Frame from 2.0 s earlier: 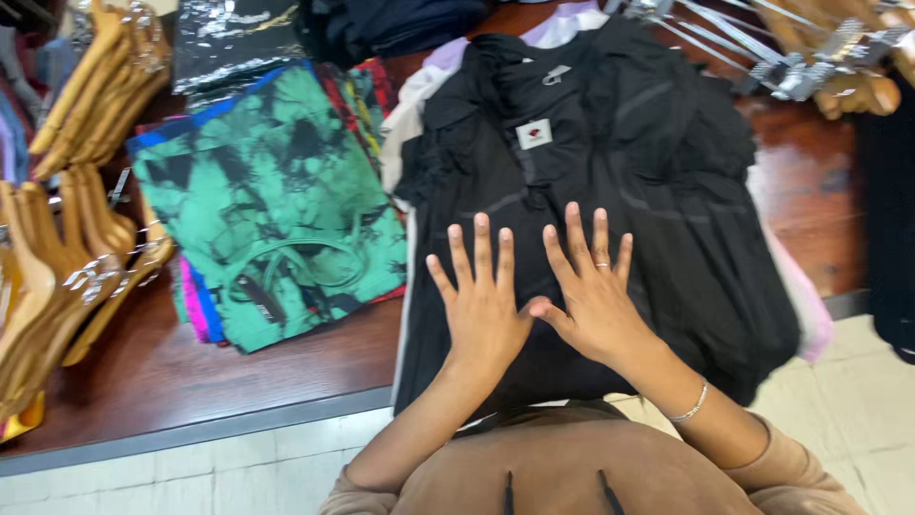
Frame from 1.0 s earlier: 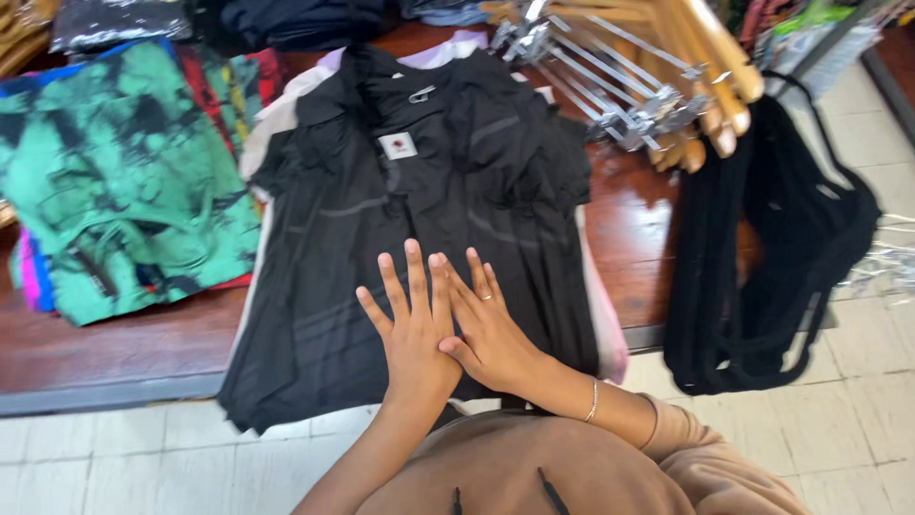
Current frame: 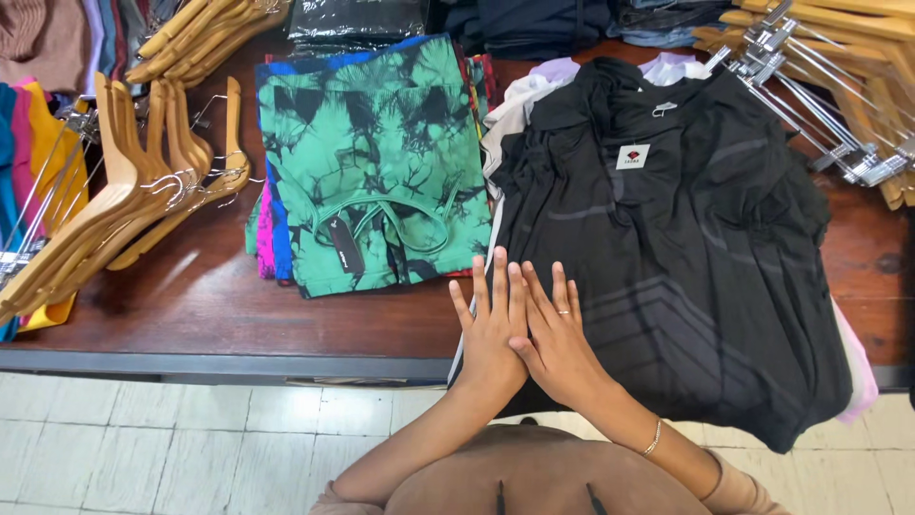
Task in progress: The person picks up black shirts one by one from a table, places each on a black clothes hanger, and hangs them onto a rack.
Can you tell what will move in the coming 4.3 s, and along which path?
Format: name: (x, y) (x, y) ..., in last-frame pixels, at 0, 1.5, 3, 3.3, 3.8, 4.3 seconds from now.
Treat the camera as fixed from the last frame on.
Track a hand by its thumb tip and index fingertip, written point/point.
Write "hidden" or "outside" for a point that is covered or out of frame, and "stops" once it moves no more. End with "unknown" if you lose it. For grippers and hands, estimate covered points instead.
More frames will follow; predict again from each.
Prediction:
black T-shirt: (665, 250) (665, 250) (653, 259) (667, 258) (642, 248) (638, 262)
stack of black and pastel T-shirts: (665, 236) (665, 236) (645, 240) (644, 232) stops
left hand: (518, 320)/(519, 262) (555, 272)/(535, 218) (521, 303)/(512, 281) (584, 220)/(573, 171) (528, 134)/(515, 119) (636, 130)/(629, 91)
right hand: (506, 346)/(517, 279) (572, 264)/(589, 218) (786, 293)/(805, 264) (776, 184)/(812, 150) (778, 113)/(778, 145) (704, 153)/(744, 117)

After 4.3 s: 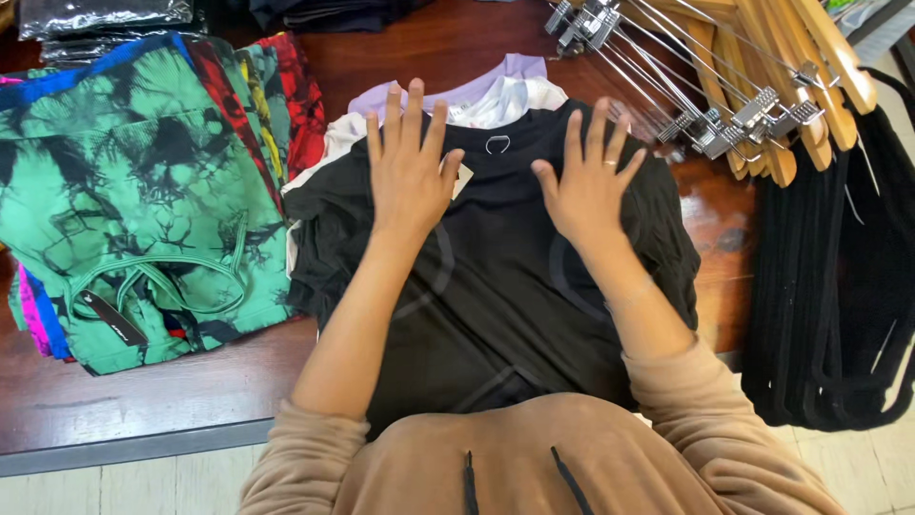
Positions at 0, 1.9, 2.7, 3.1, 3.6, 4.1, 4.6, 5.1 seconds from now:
black T-shirt: (500, 272) (500, 272) (476, 273) (480, 271) (483, 274) (486, 261) (481, 256) (481, 264)
black velvet hanger: (844, 257) hidden (595, 101) (599, 105) (597, 108) (574, 93) (568, 105) (567, 113)
left hand: (455, 150)/(434, 106) (473, 221)/(458, 201) (431, 166)/(407, 189) (402, 165)/(391, 160) (390, 176)/(390, 156) (393, 146)/(394, 107) (380, 138)/(375, 75) (372, 103)/(349, 96)

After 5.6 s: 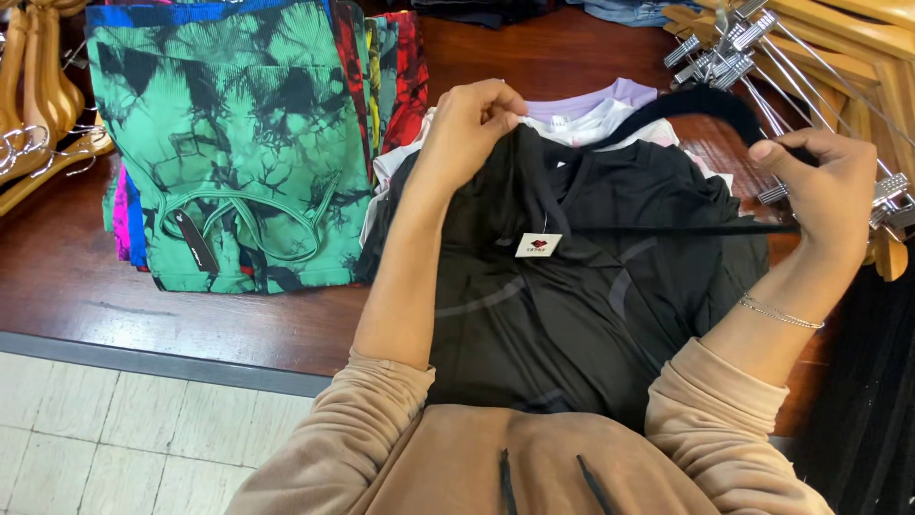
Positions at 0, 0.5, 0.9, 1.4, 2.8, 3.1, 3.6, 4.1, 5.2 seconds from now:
black T-shirt: (550, 286) (558, 280) (561, 278) (561, 277) (543, 316) (546, 316) (551, 322) (558, 318) (589, 303)
black velvet hanger: (686, 157) (655, 139) (630, 86) (625, 95) (745, 232) (745, 228) (767, 255) (747, 256) (571, 213)
left hand: (516, 119)/(528, 117) (537, 107)/(552, 89) (516, 95)/(500, 82) (503, 87)/(474, 83) (479, 204)/(474, 191) (499, 204)/(495, 192) (517, 204)/(517, 209) (518, 184)/(516, 191) (457, 208)/(419, 197)
right hand: (752, 144)/(766, 148) (711, 130)/(722, 134) (686, 123)/(675, 128) (664, 219)/(680, 201) (670, 206)/(648, 193) (675, 201)/(649, 190) (648, 227)/(629, 211) (640, 233)/(626, 222) (806, 279)/(828, 279)

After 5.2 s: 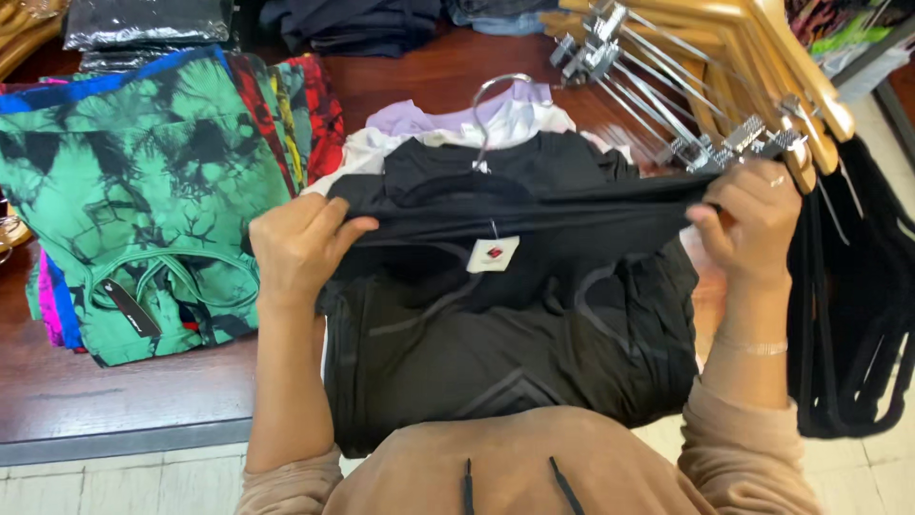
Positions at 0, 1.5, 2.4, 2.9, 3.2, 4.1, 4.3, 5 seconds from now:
black T-shirt: (515, 279) (539, 325) outside outside outside outside outside outside
black velvet hanger: (479, 200) (419, 200) outside outside outside outside outside outside
left hand: (373, 216)/(338, 214) (273, 271)/(253, 235) outside outside outside outside outside outside
right hand: (685, 214)/(708, 213) (749, 226)/(757, 136) outside outside outside outside outside outside

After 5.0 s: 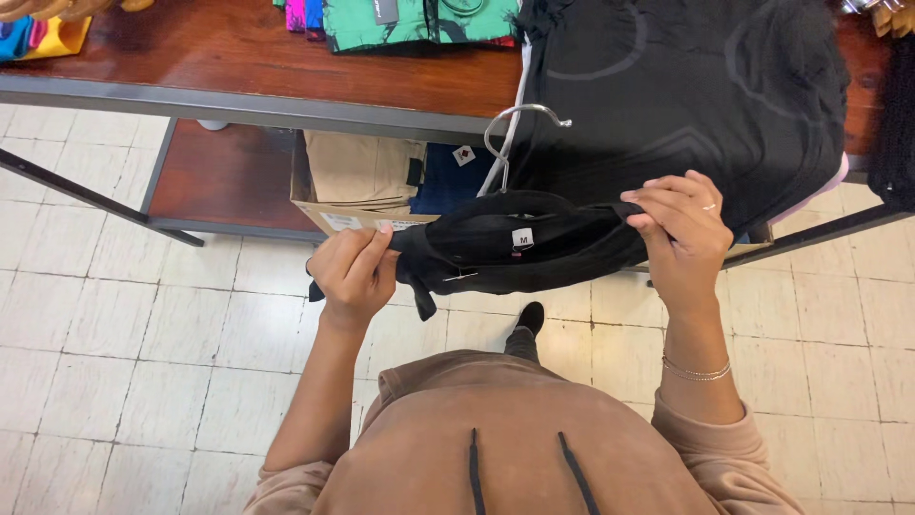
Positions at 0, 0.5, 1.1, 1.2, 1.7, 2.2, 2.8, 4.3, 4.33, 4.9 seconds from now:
black T-shirt: (508, 265) (499, 272) (526, 285) (542, 281) (567, 270) (573, 273) (561, 282) (572, 279) (570, 278) (581, 294)
black velvet hanger: (508, 217) (532, 225) (587, 241) (603, 232) (681, 224) (631, 221) (606, 233) (652, 230) (657, 229) (633, 249)
left hand: (398, 243)/(396, 229) (419, 250)/(413, 235) (416, 231)/(418, 243) (425, 240)/(423, 235) (356, 204)/(357, 208) (434, 222)/(422, 199) (481, 223)/(478, 214) (391, 215)/(394, 207) (387, 214)/(390, 207) (417, 227)/(422, 200)
right hand: (628, 216)/(624, 203) (588, 227)/(599, 179) (580, 236)/(585, 227) (598, 226)/(605, 212) (687, 208)/(712, 221) (641, 211)/(665, 212) (607, 218)/(617, 209) (656, 221)/(679, 225) (661, 220)/(683, 223) (640, 242)/(653, 243)

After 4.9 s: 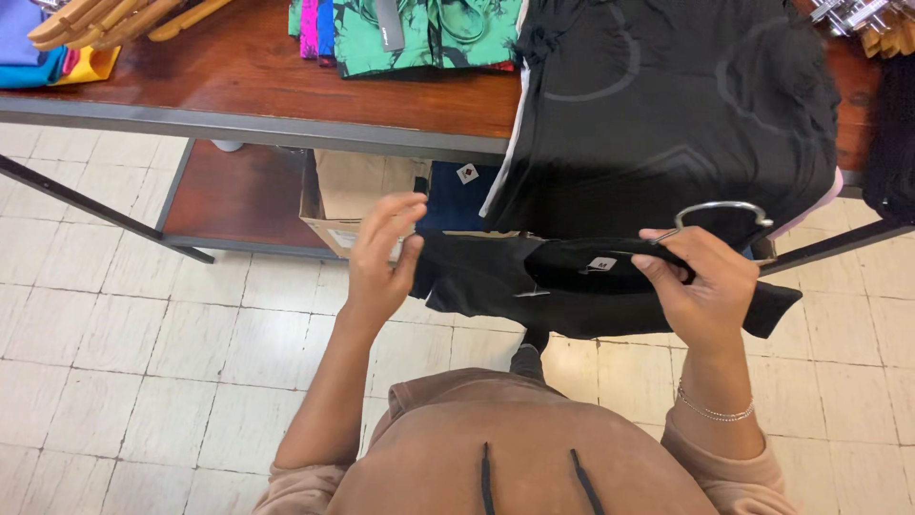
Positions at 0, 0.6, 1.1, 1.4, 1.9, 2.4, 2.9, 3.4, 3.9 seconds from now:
black T-shirt: (579, 298) (564, 298) (551, 298) (522, 286) (485, 240) (448, 118) (387, 8) (387, 8) (419, 18)
black velvet hanger: (629, 255) (610, 246) (582, 253) (552, 257) (494, 208) (398, 95) outside outside outside
left hand: (422, 235)/(427, 208) (426, 238)/(437, 232) (461, 250)/(463, 238) (469, 256)/(471, 234) (447, 215)/(422, 203) (366, 78)/(331, 82) outside outside outside
right hand: (636, 248)/(648, 249) (619, 239)/(627, 226) (584, 249)/(588, 237) (561, 252)/(566, 239) (554, 217)/(556, 170) (565, 134)/(567, 103) (541, 72)/(562, 35) (483, 58)/(490, 17) (531, 75)/(529, 51)

